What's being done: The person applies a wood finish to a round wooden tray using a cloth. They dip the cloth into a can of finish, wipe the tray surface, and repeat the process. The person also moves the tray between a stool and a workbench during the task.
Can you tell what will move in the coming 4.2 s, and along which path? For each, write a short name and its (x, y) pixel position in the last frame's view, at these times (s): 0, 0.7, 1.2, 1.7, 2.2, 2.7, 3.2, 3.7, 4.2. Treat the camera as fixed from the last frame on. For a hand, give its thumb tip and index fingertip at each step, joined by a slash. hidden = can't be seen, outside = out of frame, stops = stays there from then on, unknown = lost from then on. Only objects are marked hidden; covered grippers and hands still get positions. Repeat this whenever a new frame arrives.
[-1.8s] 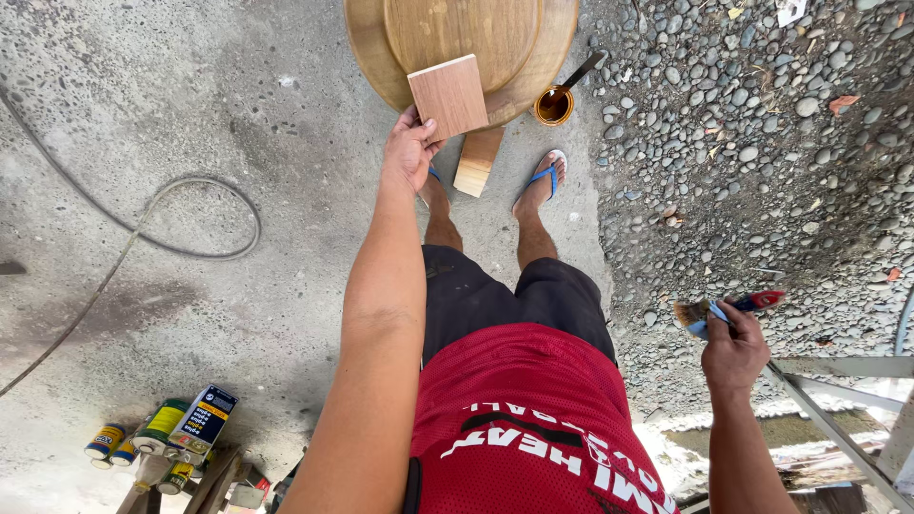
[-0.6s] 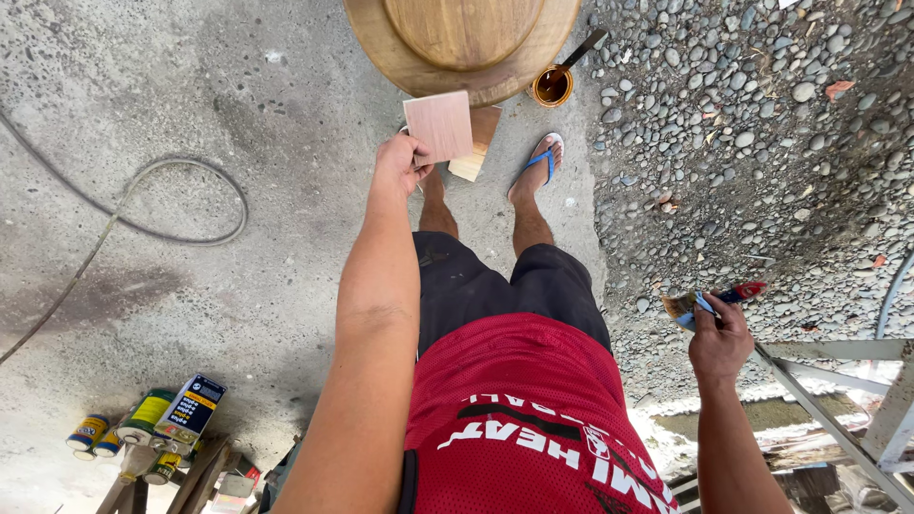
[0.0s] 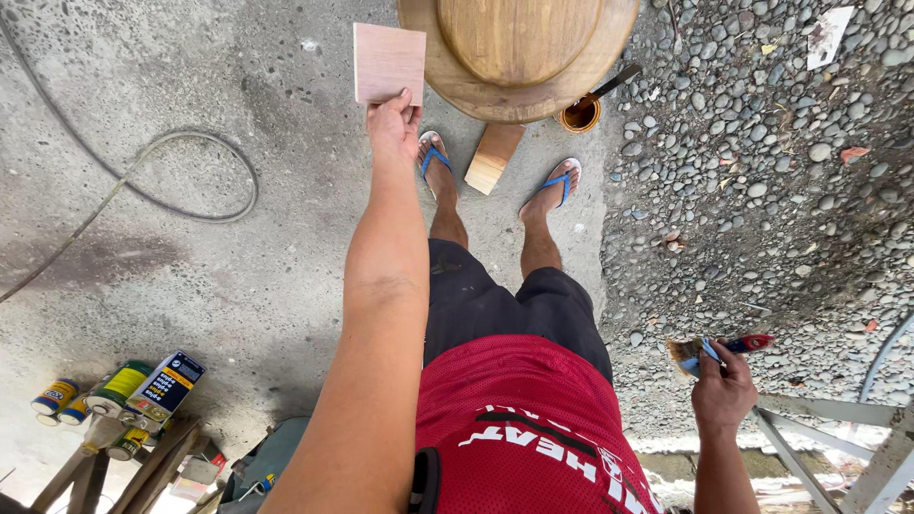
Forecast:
small square wooden block: (388, 64) (394, 55) (343, 112) (248, 219) (145, 338) outside outside outside hidden
paintbrush with blue and red handle: (720, 347) (721, 347) (693, 340) (596, 362) (512, 384) (412, 390) (275, 380) (255, 417) (269, 465)
small blue cloth: (698, 358) (700, 357) (668, 342) (585, 354) (514, 364) (428, 367) (318, 356) (295, 383) (307, 401)
left hand: (410, 73)/(383, 62) (412, 69)/(382, 57) (329, 111)/(338, 93) (252, 214)/(254, 192) (139, 333)/(144, 314) outside outside outside (313, 392)/(329, 376)
right hand: (709, 353)/(709, 344) (710, 354)/(708, 347) (679, 337)/(688, 328) (596, 339)/(606, 332) (519, 356)/(530, 348) (421, 347)/(435, 341) (316, 349)/(324, 340) (298, 383)/(301, 371) (310, 406)/(311, 394)

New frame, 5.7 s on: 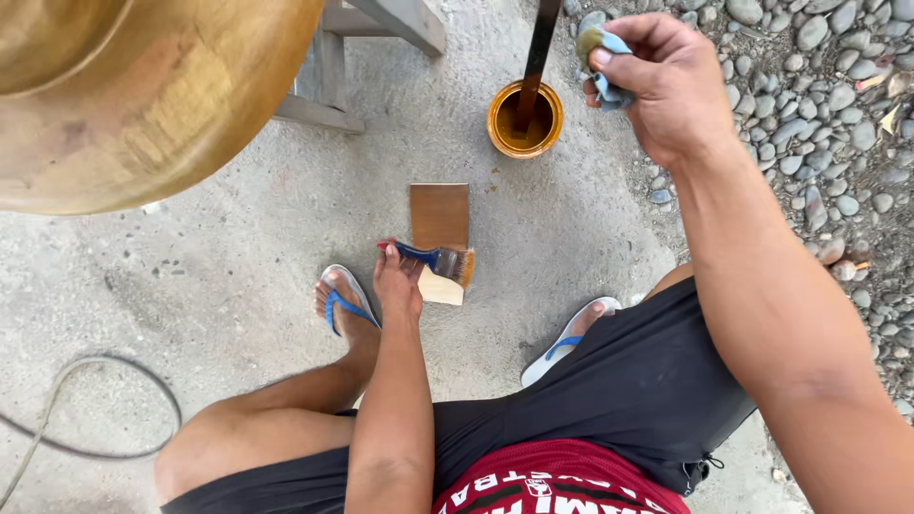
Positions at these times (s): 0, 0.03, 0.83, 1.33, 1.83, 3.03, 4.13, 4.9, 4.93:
small blue cloth: (606, 67) (608, 65) (595, 67) (565, 79) (558, 92) (556, 72) (601, 65) (573, 89) (574, 88)
long flat dark stirring stick: (540, 50) (540, 50) (540, 50) (540, 50) (540, 50) (540, 50) (540, 50) (506, 109) (508, 110)
left hand: (384, 229)/(386, 221) (383, 227)/(385, 219) (504, 40)/(501, 26) (549, 61)/(553, 44) (542, 88)/(546, 71) (541, 80)/(538, 63) (579, 27)/outside (537, 91)/(530, 81) (538, 87)/(532, 75)
right hand: (597, 49)/(599, 31) (594, 47)/(595, 30) (600, 41)/(580, 25) (579, 60)/(570, 43) (582, 58)/(570, 58) (568, 59)/(561, 45) (616, 54)/(612, 48) (573, 78)/(570, 69) (573, 77)/(570, 69)

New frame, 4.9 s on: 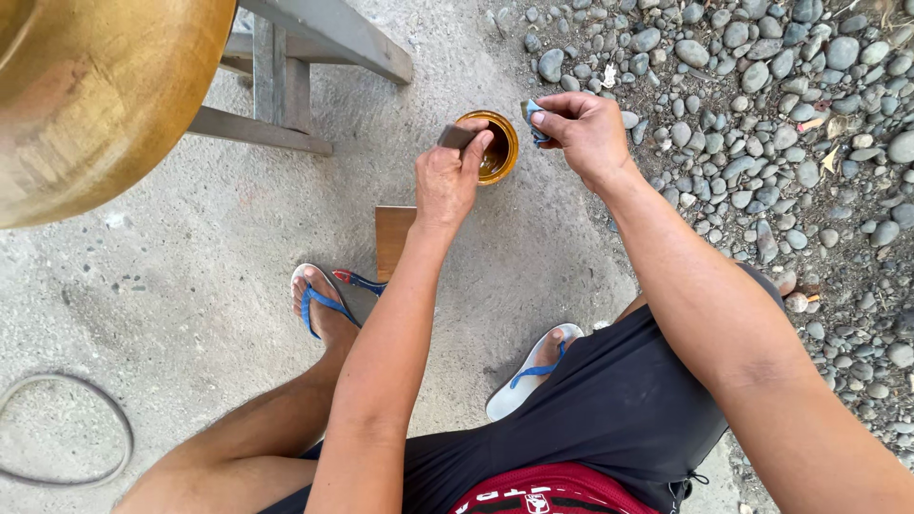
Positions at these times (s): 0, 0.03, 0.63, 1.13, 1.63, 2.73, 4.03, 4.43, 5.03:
small blue cloth: (534, 121) (535, 121) (528, 132) (512, 135) (525, 127) (515, 136) (514, 135) (521, 125) (520, 111)
long flat dark stirring stick: (466, 138) (467, 139) (411, 144) (409, 153) (414, 142) (415, 149) (421, 148) (433, 132) (427, 125)
left hand: (493, 123)/(488, 113) (494, 119)/(489, 108) (420, 123)/(422, 114) (418, 132)/(422, 126) (429, 122)/(429, 113) (434, 128)/(435, 122) (437, 129)/(438, 121) (458, 110)/(453, 109) (406, 182)/(409, 170)
right hand: (534, 111)/(531, 103) (534, 110)/(531, 102) (521, 123)/(517, 116) (515, 126)/(510, 120) (527, 121)/(524, 112) (514, 131)/(508, 124) (514, 130)/(509, 123) (524, 118)/(520, 110) (534, 96)/(525, 72)

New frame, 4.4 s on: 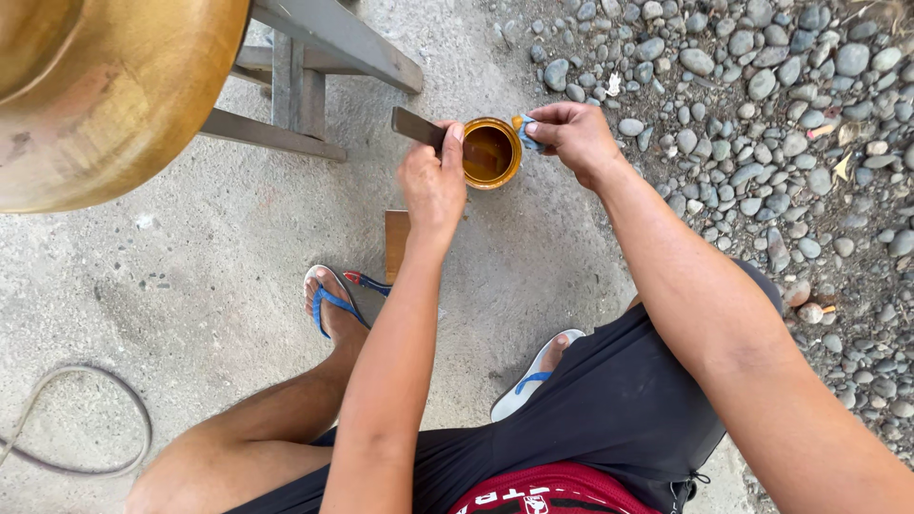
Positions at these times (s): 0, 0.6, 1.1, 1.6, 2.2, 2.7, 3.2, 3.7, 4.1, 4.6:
small blue cloth: (527, 133) (517, 116) outside outside outside outside outside outside outside outside
left hand: (460, 116)/(456, 115) (411, 185)/(415, 174) (184, 205)/(200, 191) outside/(55, 77) outside/(38, 70) outside/(44, 68) outside/(33, 72) outside/(28, 71) outside/(31, 72) outside/(23, 67)
right hand: (529, 125)/(526, 118) (530, 100)/(522, 79) outside outside outside outside outside outside outside outside

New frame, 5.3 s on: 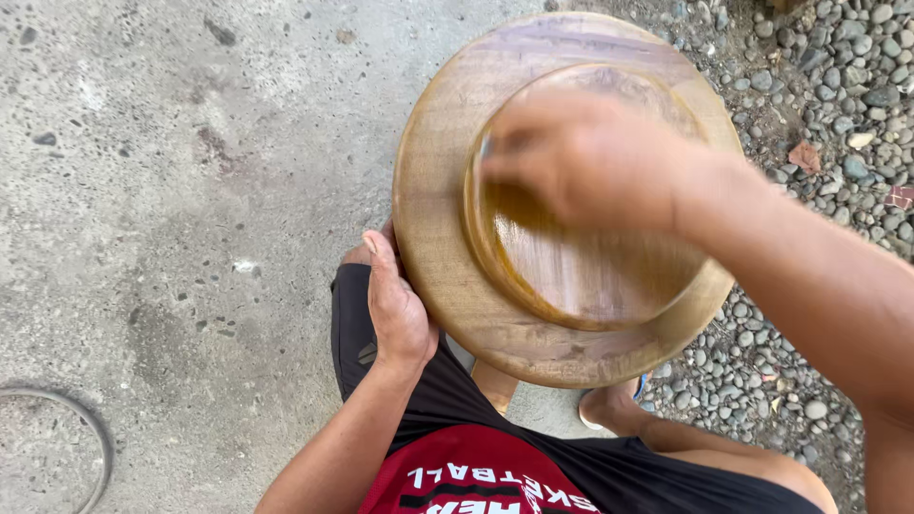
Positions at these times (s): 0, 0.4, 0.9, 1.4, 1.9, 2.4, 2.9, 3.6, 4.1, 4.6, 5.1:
small blue cloth: (487, 148) (539, 89) (574, 56) (582, 65) (605, 80) (606, 57) (559, 334) (495, 269) (674, 73) (598, 44) (556, 369)
left hand: (365, 239)/(419, 200) (359, 238)/(412, 202) (344, 237)/(399, 204) (337, 236)/(388, 205) (335, 237)/(385, 207) (360, 232)/(407, 195) (365, 230)/(408, 189) (358, 231)/(397, 188) (352, 232)/(389, 191) (390, 319)/(354, 283) outside/(419, 506)
right hand: (537, 192)/(501, 174) (574, 128)/(541, 112) (595, 103)/(571, 88) (624, 104)/(600, 90) (630, 114)/(597, 97) (636, 73)/(614, 62) (597, 367)/(540, 328) (556, 335)/(503, 279) (671, 104)/(660, 84) (602, 64)/(585, 53) (569, 362)/(540, 335)

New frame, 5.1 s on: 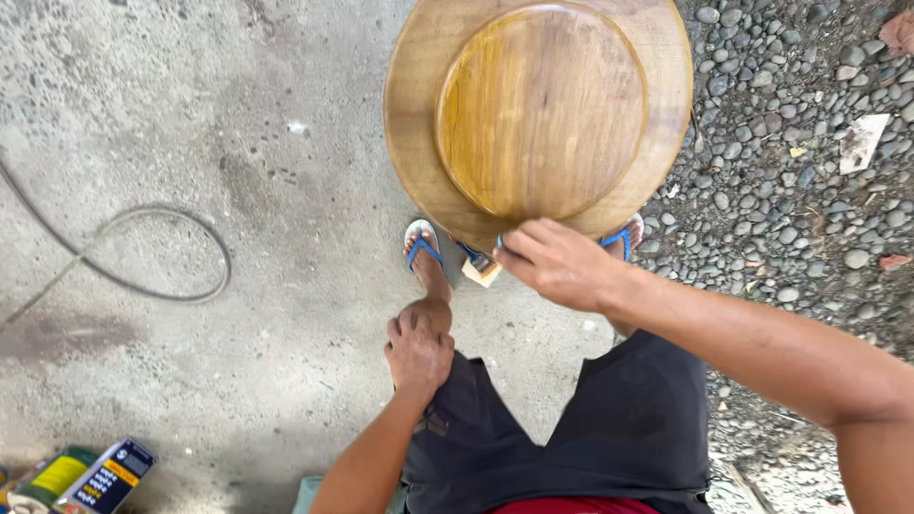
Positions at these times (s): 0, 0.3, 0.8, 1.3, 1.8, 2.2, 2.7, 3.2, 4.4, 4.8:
small blue cloth: (501, 246) (543, 37) (552, 159) (533, 130) (512, 99) (506, 139) (499, 75) hidden (530, 207) (593, 85)
left hand: (445, 336)/(424, 316) (462, 383)/(441, 363) (475, 384)/(453, 367) stops
right hand: (511, 242)/(495, 221) (550, 126)/(540, 100) (561, 199)/(555, 184) (553, 38)/(531, 38) (536, 150)/(534, 141) (524, 147)/(513, 140) (518, 149)/(499, 137) (483, 165)/(481, 160) (552, 181)/(541, 166) (607, 131)/(588, 117)

